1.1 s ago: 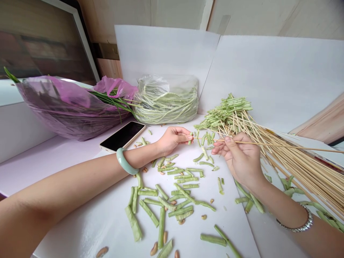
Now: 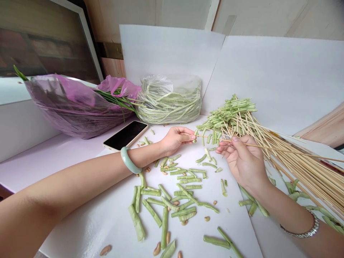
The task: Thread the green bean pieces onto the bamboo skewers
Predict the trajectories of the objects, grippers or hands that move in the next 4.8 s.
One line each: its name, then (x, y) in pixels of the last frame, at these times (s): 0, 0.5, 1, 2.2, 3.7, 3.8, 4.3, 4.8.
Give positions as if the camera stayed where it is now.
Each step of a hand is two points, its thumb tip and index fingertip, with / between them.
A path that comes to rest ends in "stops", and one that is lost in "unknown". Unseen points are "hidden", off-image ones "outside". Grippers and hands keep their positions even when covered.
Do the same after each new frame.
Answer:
left hand: (198, 138)/(195, 135) (199, 139)/(194, 136) (200, 140)/(194, 137) (200, 140)/(194, 138) (202, 140)/(198, 137) (202, 141)/(200, 136) (204, 144)/(202, 137) (204, 144)/(200, 135)
right hand: (230, 137)/(237, 145) (230, 139)/(238, 147) (229, 139)/(237, 146) (228, 141)/(236, 148) (224, 141)/(232, 148) (225, 141)/(231, 148) (222, 141)/(229, 149) (222, 141)/(229, 150)

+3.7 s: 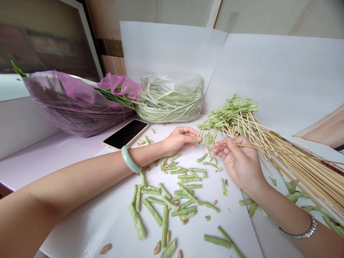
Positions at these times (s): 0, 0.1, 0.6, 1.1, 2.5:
short green bean piece: (198, 136) (198, 136) (197, 138) (196, 139) (193, 142)
right hand: (226, 141)/(233, 147) (226, 140)/(233, 148) (224, 141)/(230, 149) (223, 141)/(231, 150) (220, 141)/(227, 151)

